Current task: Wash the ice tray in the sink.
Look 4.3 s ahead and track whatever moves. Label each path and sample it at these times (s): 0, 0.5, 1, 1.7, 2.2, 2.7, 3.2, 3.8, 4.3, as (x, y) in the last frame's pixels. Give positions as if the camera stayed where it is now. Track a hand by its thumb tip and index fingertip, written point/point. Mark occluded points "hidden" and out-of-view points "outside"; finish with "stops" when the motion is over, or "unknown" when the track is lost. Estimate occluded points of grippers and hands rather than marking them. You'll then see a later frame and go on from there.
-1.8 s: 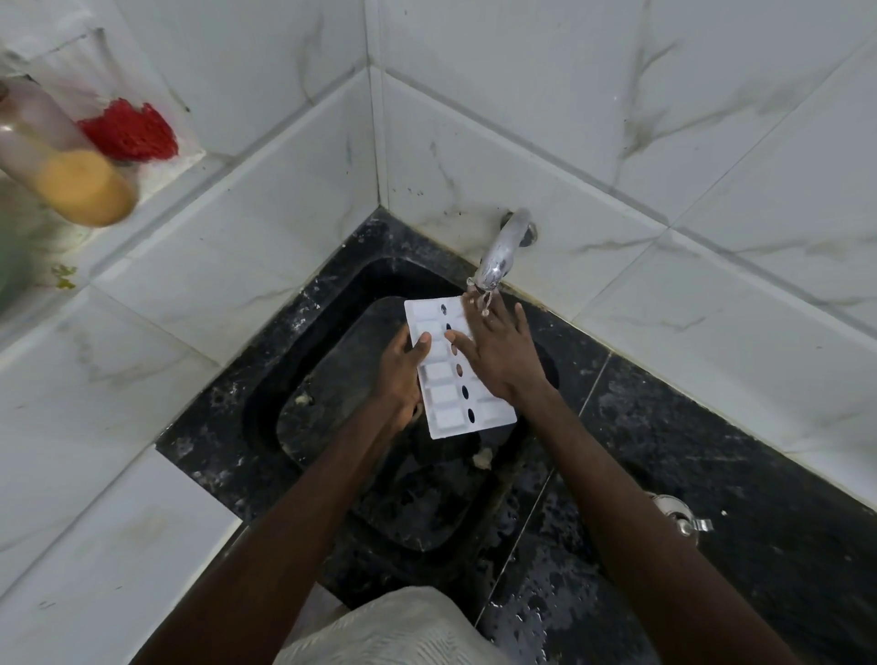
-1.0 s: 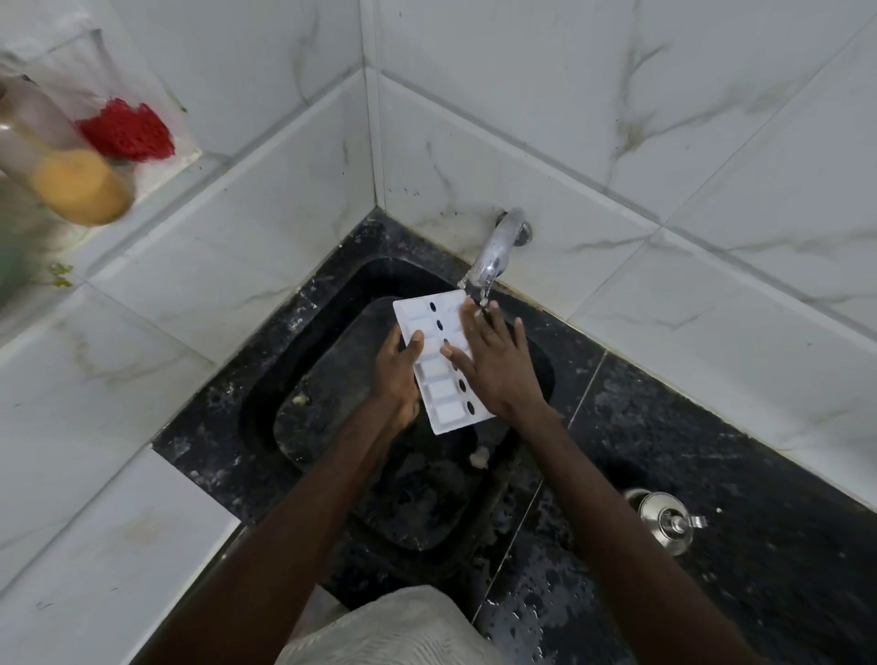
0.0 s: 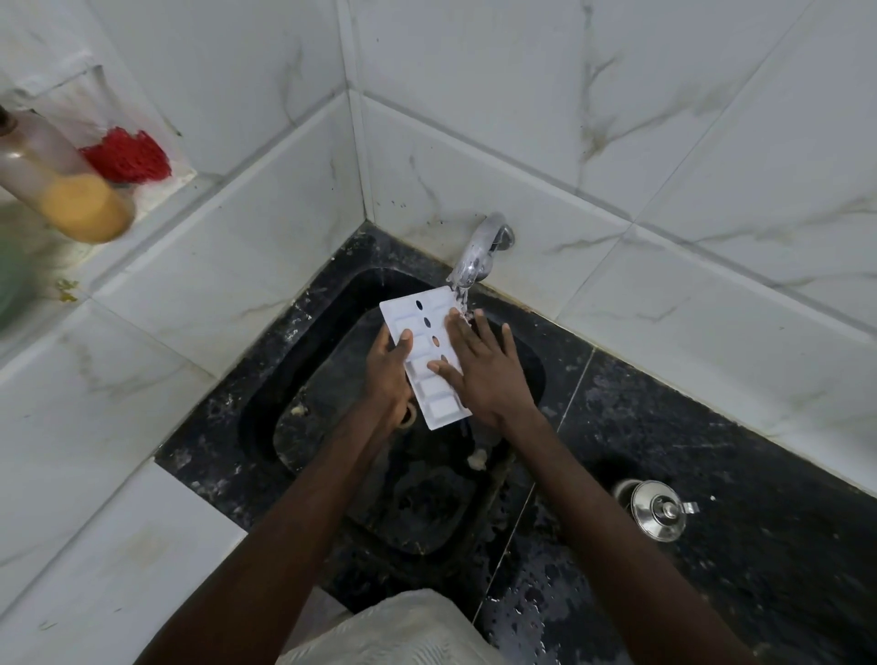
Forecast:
white plastic ice tray: (438, 355) (424, 343) (429, 339) (411, 331) (394, 334) (400, 385) (415, 384) (419, 360) (432, 381)
left hand: (413, 337)/(411, 326) (401, 330)/(397, 319) (403, 324)/(400, 315) (382, 319)/(378, 311) (380, 341)/(367, 325) (358, 337)/(337, 333) (415, 354)/(407, 352) (406, 335)/(401, 334) (420, 350)/(402, 343)
right hand: (436, 361)/(454, 316) (436, 380)/(450, 329) (448, 376)/(461, 327) (448, 379)/(466, 331) (442, 346)/(443, 330) (429, 339)/(424, 322) (433, 326)/(432, 317) (450, 327)/(450, 310) (440, 352)/(460, 312)

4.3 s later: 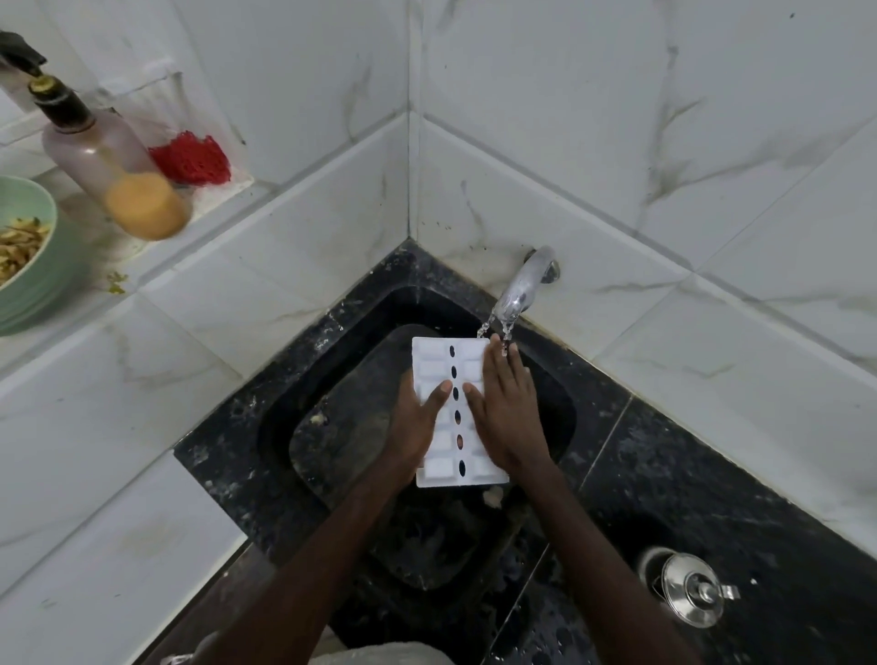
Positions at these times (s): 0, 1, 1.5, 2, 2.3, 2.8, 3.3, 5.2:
white plastic ice tray: (459, 411) (458, 409) (454, 402) (453, 388) (451, 381) (456, 380) (458, 381) (404, 385)
left hand: (451, 379)/(432, 368) (446, 377)/(433, 366) (441, 372)/(430, 361) (438, 360)/(427, 350) (439, 358)/(428, 348) (440, 354)/(429, 343) (444, 357)/(432, 349) (396, 382)/(401, 381)
right hand: (471, 383)/(496, 343) (466, 381)/(476, 348) (461, 382)/(472, 347) (463, 392)/(465, 356) (454, 386)/(459, 351) (459, 377)/(472, 341) (463, 382)/(478, 345) (516, 318)/(531, 313)

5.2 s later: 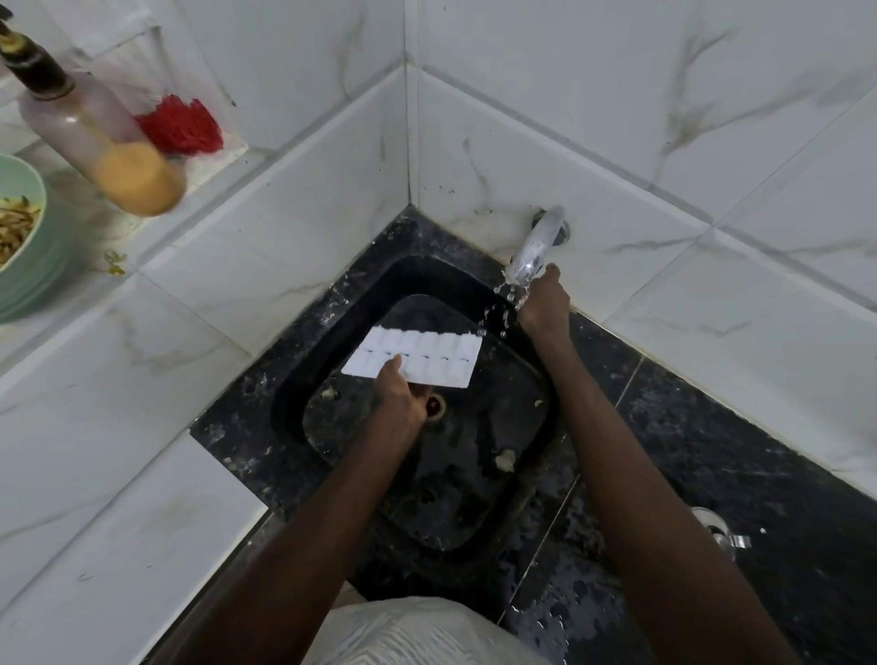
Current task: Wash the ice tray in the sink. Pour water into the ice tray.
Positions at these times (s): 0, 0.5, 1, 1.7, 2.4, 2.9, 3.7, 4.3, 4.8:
white plastic ice tray: (414, 357) (406, 375) (417, 377) (415, 414) (435, 466) (465, 532) (581, 587) stops
small lidded steel jug: (711, 533) (711, 533) (711, 533) (711, 533) (711, 533) (711, 533) (711, 533) (711, 533) (693, 542)
left hand: (406, 354)/(411, 353) (395, 371)/(401, 372) (406, 375)/(409, 376) (404, 418)/(407, 407) (407, 478)/(416, 476) (407, 504)/(441, 507) (534, 564)/(534, 540) (510, 560)/(519, 535) outside/(510, 571)
right hand: (526, 283)/(541, 278) (523, 282)/(537, 279) (529, 266)/(505, 285) (473, 410)/(470, 422) (477, 478)/(481, 480) (516, 592)/(524, 572) outside outside/(681, 652) (734, 539)/(732, 550)

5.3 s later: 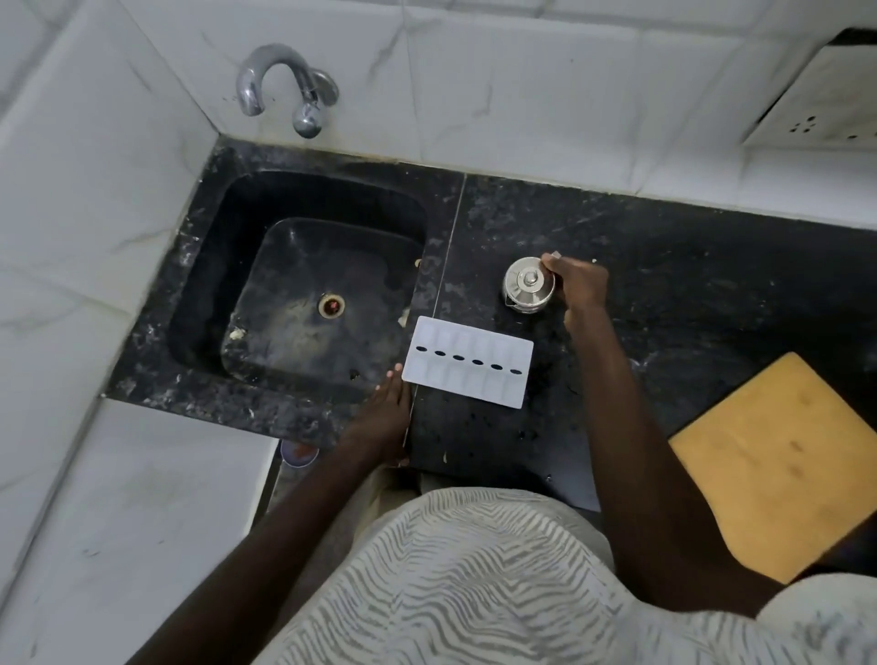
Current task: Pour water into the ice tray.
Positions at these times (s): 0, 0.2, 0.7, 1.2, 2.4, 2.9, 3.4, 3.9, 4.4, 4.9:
small lidded steel jug: (528, 285) (530, 297) (531, 312) (527, 313) (535, 307) (514, 306) (509, 305) (514, 302) (500, 300) (494, 297)
left hand: (407, 447)/(404, 369) (401, 433)/(402, 368) (400, 427)/(401, 368) (401, 429)/(401, 369) (403, 435)/(403, 369) (401, 430)/(401, 368) (399, 437)/(402, 369) (402, 432)/(403, 368) stops
right hand: (541, 265)/(547, 265) (541, 276)/(546, 277) (536, 295)/(541, 293) (529, 299)/(536, 291) (539, 297)/(546, 287) (519, 293)/(526, 284) (513, 295)/(518, 286) (517, 293)/(522, 282) (502, 285)/(508, 278) (496, 287)/(501, 280)

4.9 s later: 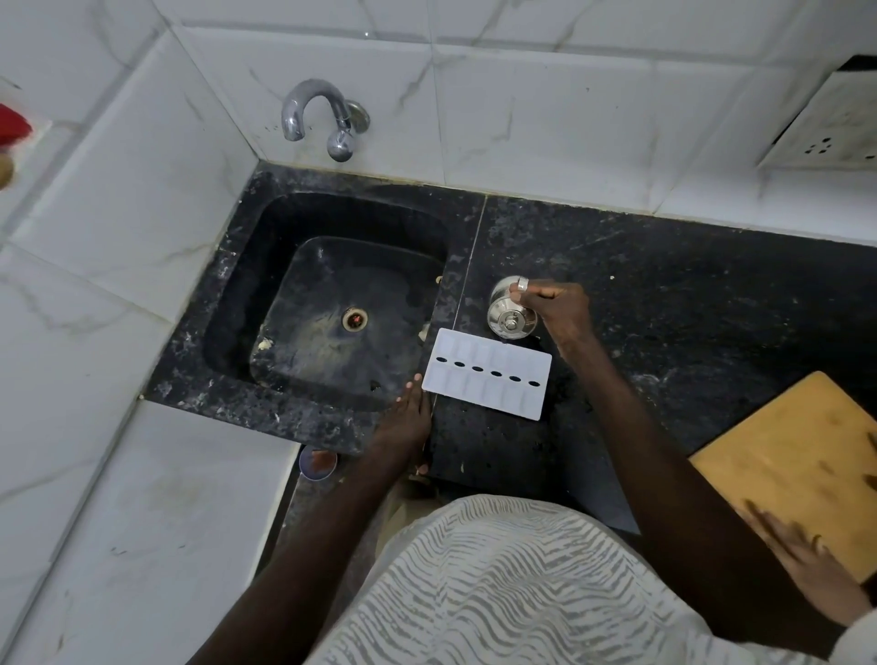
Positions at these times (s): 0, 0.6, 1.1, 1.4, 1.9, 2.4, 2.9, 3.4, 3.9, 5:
small lidded steel jug: (513, 310) (512, 309) (499, 306) (488, 308) (482, 308) (486, 307) (478, 300) (468, 296) (465, 297) (446, 289)
left hand: (418, 435)/(420, 377) (416, 435)/(420, 377) (420, 424)/(421, 376) (417, 429)/(420, 377) (417, 430)/(419, 376) (422, 426)/(421, 376) (420, 424)/(421, 376) (419, 429)/(419, 377) (420, 428)/(420, 375) (420, 418)/(418, 374)
right hand: (514, 300)/(519, 293) (516, 298)/(521, 290) (503, 290)/(509, 285) (490, 295)/(494, 290) (484, 299)/(487, 289) (488, 297)/(490, 290) (481, 287)/(487, 282) (470, 290)/(474, 280) (467, 286)/(472, 280) (447, 281)/(450, 272)

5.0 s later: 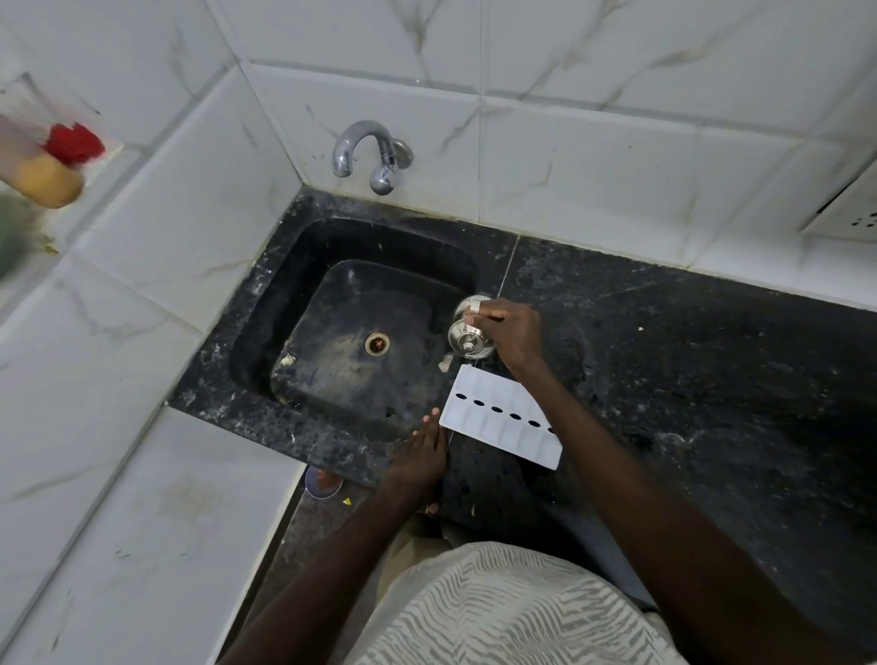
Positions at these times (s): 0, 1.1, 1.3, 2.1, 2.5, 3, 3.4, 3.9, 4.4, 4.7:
small lidded steel jug: (473, 329) (561, 389) (568, 400) (579, 404) (582, 403) (569, 394) (555, 396) (553, 394) (549, 392) (536, 385)
right hand: (475, 322)/(478, 313) (566, 375)/(572, 368) (571, 388)/(576, 380) (583, 401)/(585, 388) (585, 400)/(587, 387) (575, 383)/(581, 373) (559, 391)/(564, 380) (557, 393)/(561, 378) (555, 384)/(560, 373) (542, 378)/(546, 366)

